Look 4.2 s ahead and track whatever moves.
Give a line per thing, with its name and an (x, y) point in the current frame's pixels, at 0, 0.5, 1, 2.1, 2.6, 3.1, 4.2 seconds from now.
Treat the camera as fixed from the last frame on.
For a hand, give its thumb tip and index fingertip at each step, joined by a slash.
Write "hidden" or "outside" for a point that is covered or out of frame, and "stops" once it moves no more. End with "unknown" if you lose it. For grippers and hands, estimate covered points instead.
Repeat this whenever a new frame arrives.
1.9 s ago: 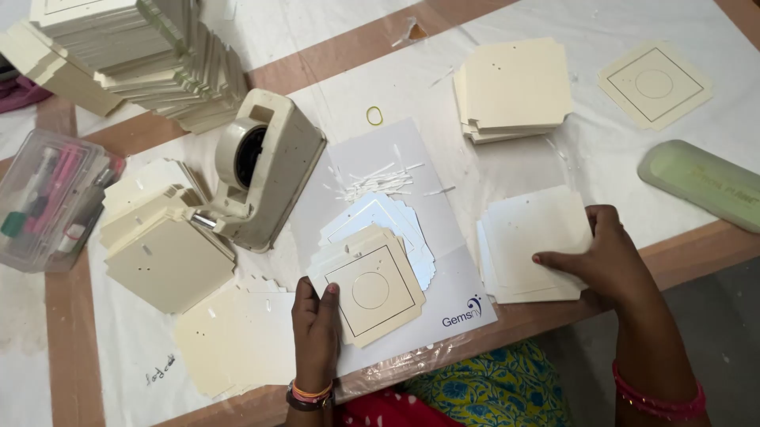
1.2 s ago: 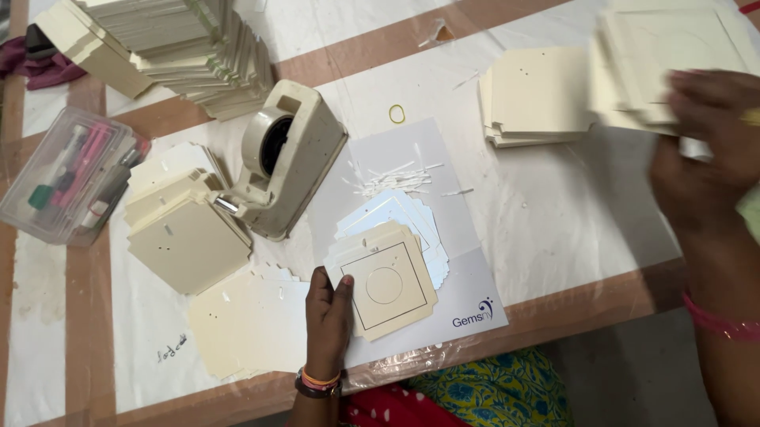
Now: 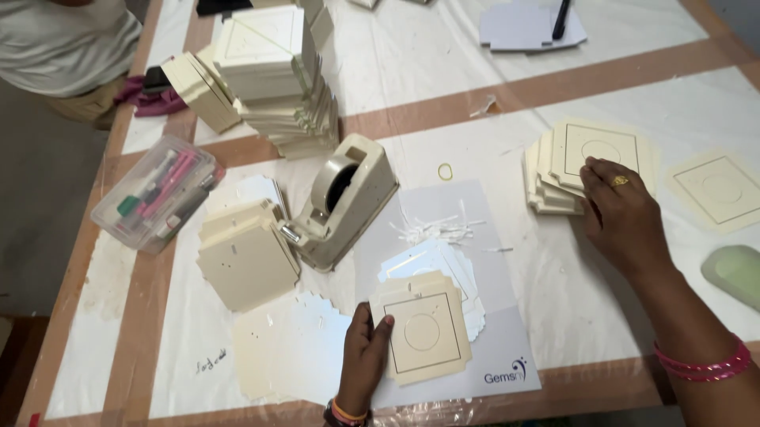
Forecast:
stack of cream die-cut cards: (597, 157) (708, 74) (605, 157) stops
small stack of printed cream cards with loops: (420, 331) (418, 331) (419, 332) (422, 344) (394, 324) (432, 317) (411, 299)
loose stack of printed cream cards: (437, 266) (437, 266) (437, 266) (455, 282) (558, 302) (553, 314) (567, 358)
left hand: (391, 319)/(391, 314) (388, 317)/(391, 306) (389, 318)/(390, 309) (385, 326)/(391, 304) (353, 312)/(353, 296) (407, 303)/(386, 279) (540, 346)/(514, 305)
right hand: (587, 199)/(585, 170) (730, 120)/(745, 108) (605, 218)/(608, 203) (484, 301)/(481, 282) (600, 313)/(612, 282) (594, 326)/(608, 290) (592, 351)/(595, 311)

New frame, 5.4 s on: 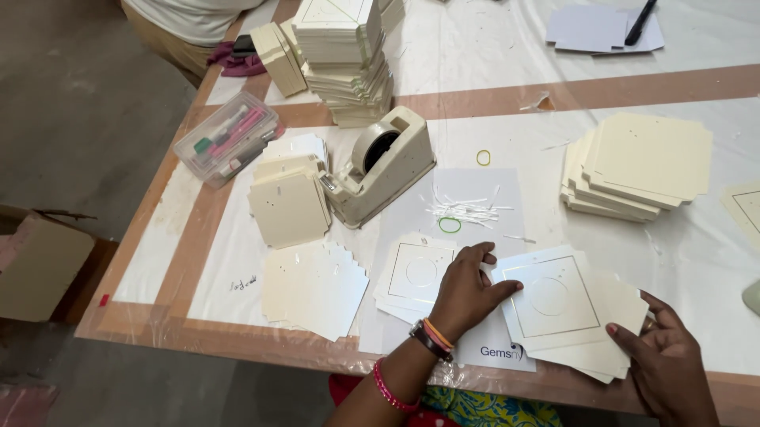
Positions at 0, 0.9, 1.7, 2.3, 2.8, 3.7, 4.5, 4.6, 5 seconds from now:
loose stack of printed cream cards: (576, 318) (544, 280) stops
cream card with gold square and circle: (549, 297) (530, 294) (452, 318) (463, 288) stops
short white elastic string: hidden hidden hidden hidden (479, 262) (469, 318) hidden hidden hidden
left hand: (518, 287)/(493, 251) (462, 289)/(451, 246) (414, 289)/(403, 279) (403, 274)/(402, 270) (468, 265)/(464, 260) (464, 316)/(462, 307) (447, 318)/(444, 318) stops
right hand: (612, 328)/(637, 302) (531, 328)/(549, 299) (515, 221)/(515, 218) (509, 192)/(512, 192) (498, 269)/(499, 261) (483, 331)/(473, 342) (509, 307)/(504, 301) (516, 298)/(511, 288) (488, 334)/(488, 320)

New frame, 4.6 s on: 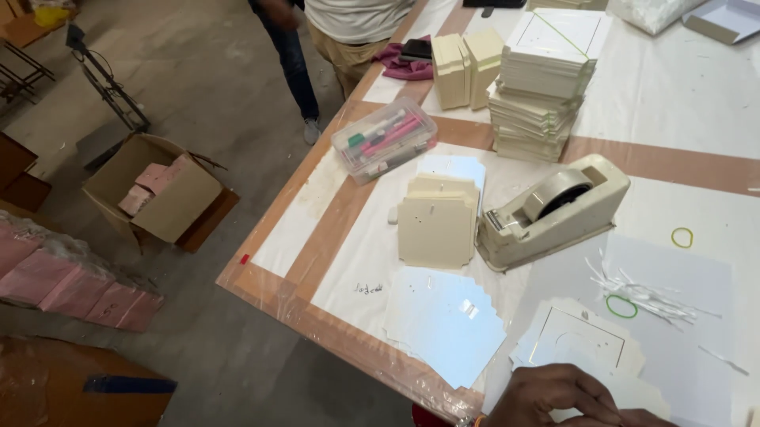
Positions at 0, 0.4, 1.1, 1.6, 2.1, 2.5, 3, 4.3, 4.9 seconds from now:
cream card with gold square and circle: (625, 389) (625, 389) (625, 389) (625, 389) (616, 421) (622, 418) (646, 412) (585, 371) (565, 398)
short white elastic string: hidden hidden outside outside outside outside outside (596, 357) hidden
left hand: (607, 424)/(602, 422) outside/(605, 420) outside/(630, 419) outside outside/(595, 357) outside/(615, 360) outside/(589, 342) (574, 403)/(581, 347) (560, 399)/(583, 383)
right hand: (648, 404)/(641, 388) outside/(611, 419) outside outside outside outside outside (599, 356)/(611, 355) (591, 385)/(606, 384)

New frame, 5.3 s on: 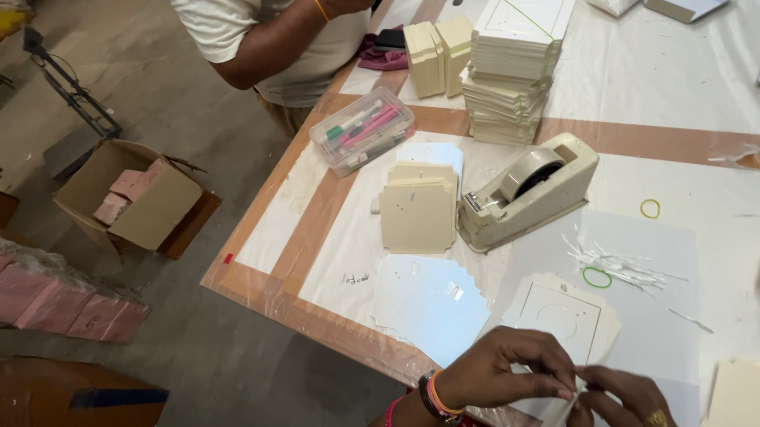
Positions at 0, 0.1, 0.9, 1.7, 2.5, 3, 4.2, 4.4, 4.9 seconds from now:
cream card with gold square and circle: (565, 407) (567, 410) outside outside outside (585, 425) (531, 282) (506, 294) (464, 285)
short white elastic string: hidden hidden (615, 425) (600, 414) (609, 410) (600, 390) (549, 248) (523, 256) (475, 251)
cream card with gold square and circle: hidden hidden hidden hidden hidden hidden (587, 312) (572, 316) (648, 289)
left hand: (561, 394)/(558, 395) (566, 403)/(560, 402) (595, 415)/(590, 411) (587, 405)/(581, 406) (545, 406)/(552, 391) (549, 396)/(557, 379) (520, 298)/(537, 263) (489, 290)/(491, 273) (443, 284)/(444, 270)
right hand: (575, 394)/(584, 394) (577, 406)/(587, 402) (601, 417)/(620, 411) (596, 413)/(618, 406) outside/(659, 364) (610, 406)/(627, 377) (608, 408)/(645, 368) (529, 363)/(593, 301) (654, 336)/(653, 324)

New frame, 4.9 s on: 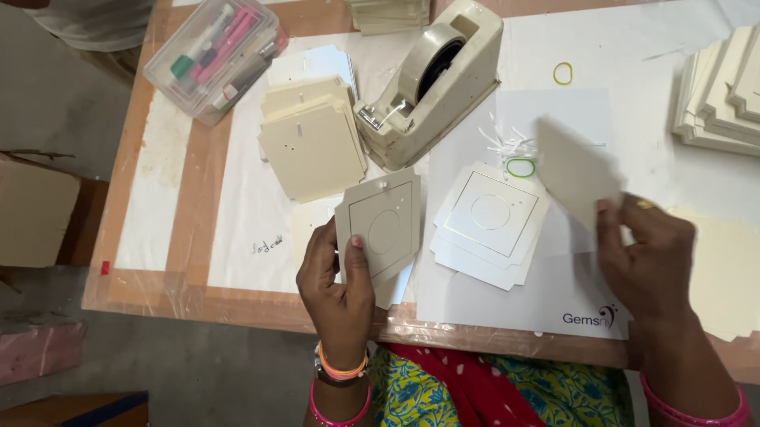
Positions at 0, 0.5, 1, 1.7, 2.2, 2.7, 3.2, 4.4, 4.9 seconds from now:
small stack of printed cream cards with loops: (490, 219) (490, 219) (490, 219) (490, 219) (490, 219) (520, 228) (611, 240) (457, 287) (457, 287)
cream card with gold square and circle: (382, 228) (453, 206) (489, 230) (504, 231) (493, 235) (480, 231) (443, 217) (350, 224) (343, 229)
short white elastic string: (384, 185) (442, 190) (492, 194) (493, 198) (494, 201) (480, 193) (447, 174) (329, 188) (324, 196)
cream card with gold square and circle: (490, 211) (490, 211) hidden hidden hidden hidden (598, 237) (480, 258) (490, 240)
left hand: (355, 236)/(354, 218) (442, 220)/(443, 175) (441, 214)/(417, 175) (519, 279)/(481, 179) (484, 246)/(447, 163) (467, 235)/(426, 160) (418, 213)/(391, 156) (327, 235)/(287, 197) (317, 240)/(278, 204)
right hand: (592, 215)/(590, 202) (482, 282)/(497, 241) (557, 267)/(572, 227) (544, 258)/(554, 222) (557, 246)/(564, 210) (552, 243)/(563, 209) (641, 242)/(659, 206) (488, 307)/(524, 234) (513, 287)/(513, 252)

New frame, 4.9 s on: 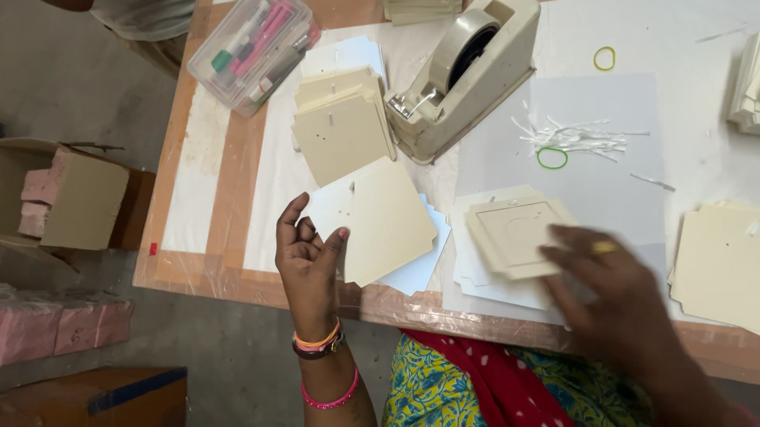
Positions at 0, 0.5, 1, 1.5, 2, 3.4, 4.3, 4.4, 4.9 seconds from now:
cream card with gold square and circle: (372, 221) (408, 226) (428, 206) (417, 197) (430, 203) (402, 228) (394, 235) (394, 236) (389, 247)
short white elastic string: (353, 187) (401, 191) (415, 173) (392, 165) (410, 165) (403, 193) (396, 201) (397, 203) (391, 212)
cream card with gold square and circle: (522, 235) (530, 219) (523, 239) (534, 240) (521, 241) (504, 239) stops
left hand: (345, 231)/(308, 195) (391, 236)/(359, 196) (396, 218)/(363, 184) (386, 209)/(353, 175) (393, 210)/(369, 175) (367, 214)/(359, 191) (361, 222)/(353, 201) (361, 222)/(355, 203) (357, 232)/(350, 212)
right hand: (546, 284)/(547, 248) (569, 264)/(561, 261) (557, 291)/(536, 288) (570, 292)/(541, 295) (559, 301)/(522, 307) (493, 265)/(501, 221) (489, 264)/(487, 221) (489, 265)/(488, 225) (493, 263)/(495, 216)

